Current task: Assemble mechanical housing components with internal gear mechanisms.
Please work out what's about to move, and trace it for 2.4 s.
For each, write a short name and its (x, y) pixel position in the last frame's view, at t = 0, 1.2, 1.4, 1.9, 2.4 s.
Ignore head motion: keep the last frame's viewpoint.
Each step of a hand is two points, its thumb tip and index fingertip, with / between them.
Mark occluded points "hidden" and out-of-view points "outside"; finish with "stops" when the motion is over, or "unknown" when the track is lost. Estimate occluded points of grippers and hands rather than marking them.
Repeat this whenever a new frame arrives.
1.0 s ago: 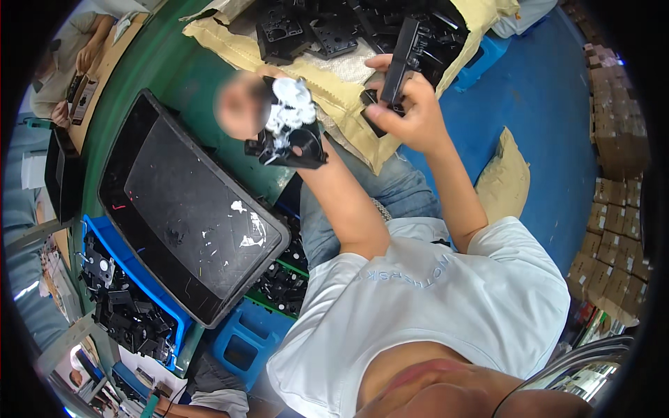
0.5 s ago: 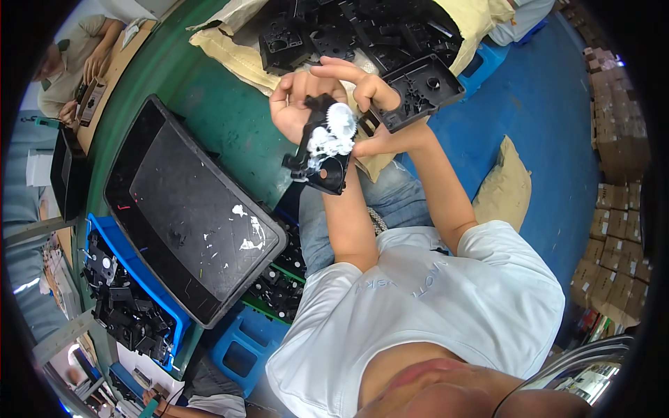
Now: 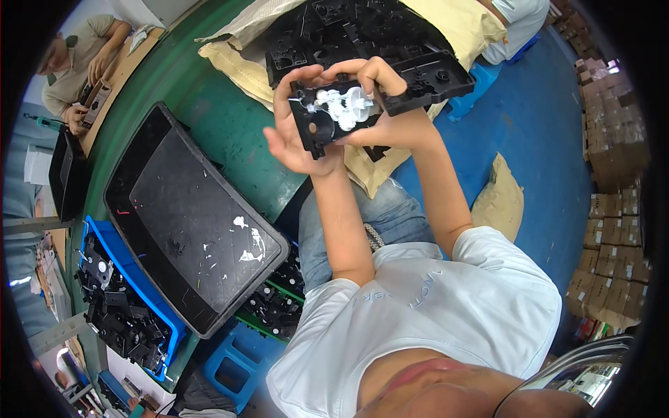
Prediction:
black housing with white gears: (334, 113) (286, 120) (289, 121) (308, 104) (348, 96)
black plastic housing cover: (423, 84) (361, 77) (367, 76) (369, 58) (389, 32)
left hand: (278, 114)/(296, 74) (263, 155)/(236, 110) (290, 153)/(236, 119) (361, 116)/(257, 101) (287, 96)/(315, 70)
right hand: (344, 140)/(371, 97) (340, 108)/(349, 104) (342, 109)/(351, 97) (350, 92)/(358, 75) (369, 70)/(379, 55)

